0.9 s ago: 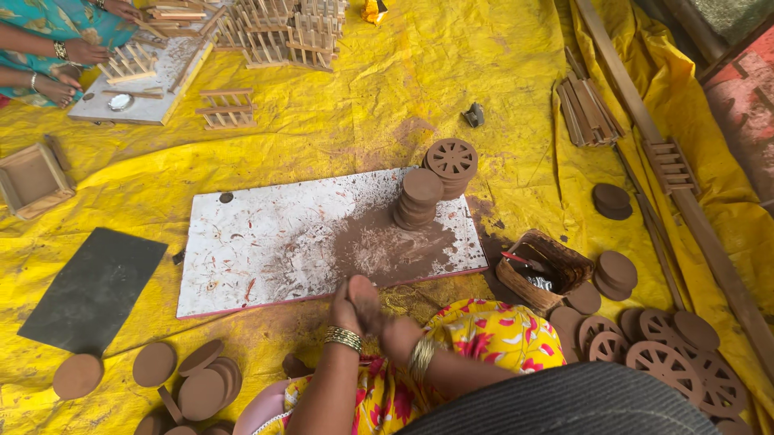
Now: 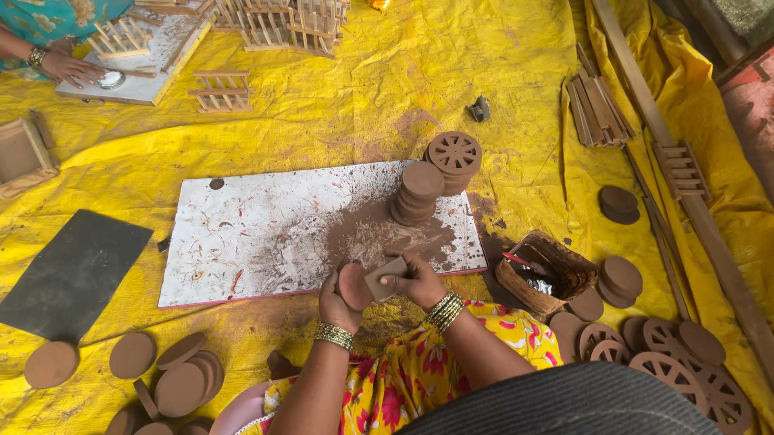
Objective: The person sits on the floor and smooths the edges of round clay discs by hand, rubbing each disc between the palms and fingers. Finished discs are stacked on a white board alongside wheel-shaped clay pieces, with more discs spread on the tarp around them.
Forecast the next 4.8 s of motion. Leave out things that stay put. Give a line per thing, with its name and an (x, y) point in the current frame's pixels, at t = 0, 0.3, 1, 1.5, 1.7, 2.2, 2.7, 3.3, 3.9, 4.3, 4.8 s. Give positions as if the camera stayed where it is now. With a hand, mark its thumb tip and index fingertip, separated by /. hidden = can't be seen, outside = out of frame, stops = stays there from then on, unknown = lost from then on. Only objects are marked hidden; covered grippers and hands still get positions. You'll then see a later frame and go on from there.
reddish-brown clay disc: (353, 286) (359, 288) (357, 288) (358, 290) (354, 284) (353, 286) (354, 286) (376, 294) (351, 281) (183, 363) outside
small sandpaper piece: (386, 278) (395, 266) (381, 280) (382, 277) (358, 302) (357, 308) (357, 308) (398, 274) (404, 269) (398, 271) (392, 275)
left hand: (332, 270)/(346, 259) (338, 271)/(351, 259) (336, 272)/(352, 262) (334, 273)/(353, 265) (338, 268)/(358, 267) (334, 272)/(358, 265) (339, 267)/(360, 265) (355, 279)/(370, 265) (326, 268)/(342, 257) (143, 377)/(153, 345) (219, 322)/(233, 300)
right hand: (386, 280)/(385, 254) (388, 274)/(395, 269) (374, 289)/(373, 285) (379, 282)/(376, 273) (364, 300)/(362, 294) (363, 309)/(360, 304) (365, 307)/(360, 302) (393, 289)/(385, 279) (395, 271)/(395, 274) (391, 274)/(393, 260) (382, 279)/(381, 269)

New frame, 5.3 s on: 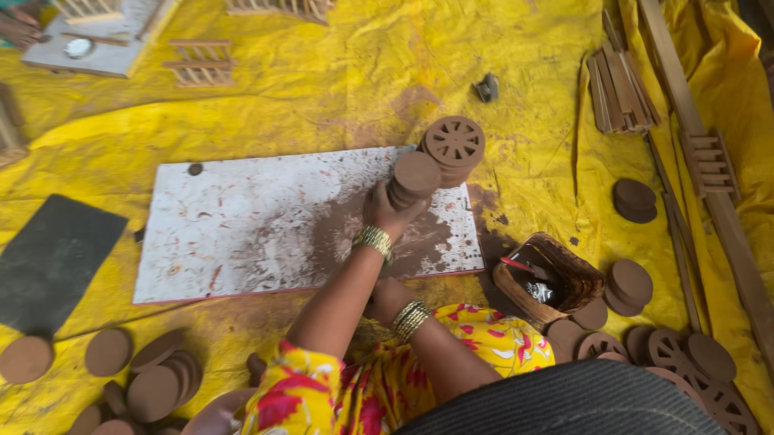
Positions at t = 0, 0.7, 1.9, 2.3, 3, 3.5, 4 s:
small sandpaper piece: (376, 268) (362, 272) (361, 282) (377, 267) (380, 251) (383, 253) (382, 258)
brown clay disc: (416, 172) (337, 235) (357, 293) (360, 290) (363, 289) (372, 300) (379, 289)
left hand: (425, 206)/(380, 175) (321, 232)/(333, 226) (354, 272)/(373, 272) (347, 270)/(366, 266) (344, 272)/(362, 265) (369, 283)/(379, 273) (385, 299)/(384, 277)
right hand: (354, 306)/(352, 295) (357, 272)/(356, 266) (365, 311)/(356, 269) (376, 287)/(367, 244) (391, 243)/(377, 243) (387, 246)/(382, 244) (390, 247)/(374, 252)

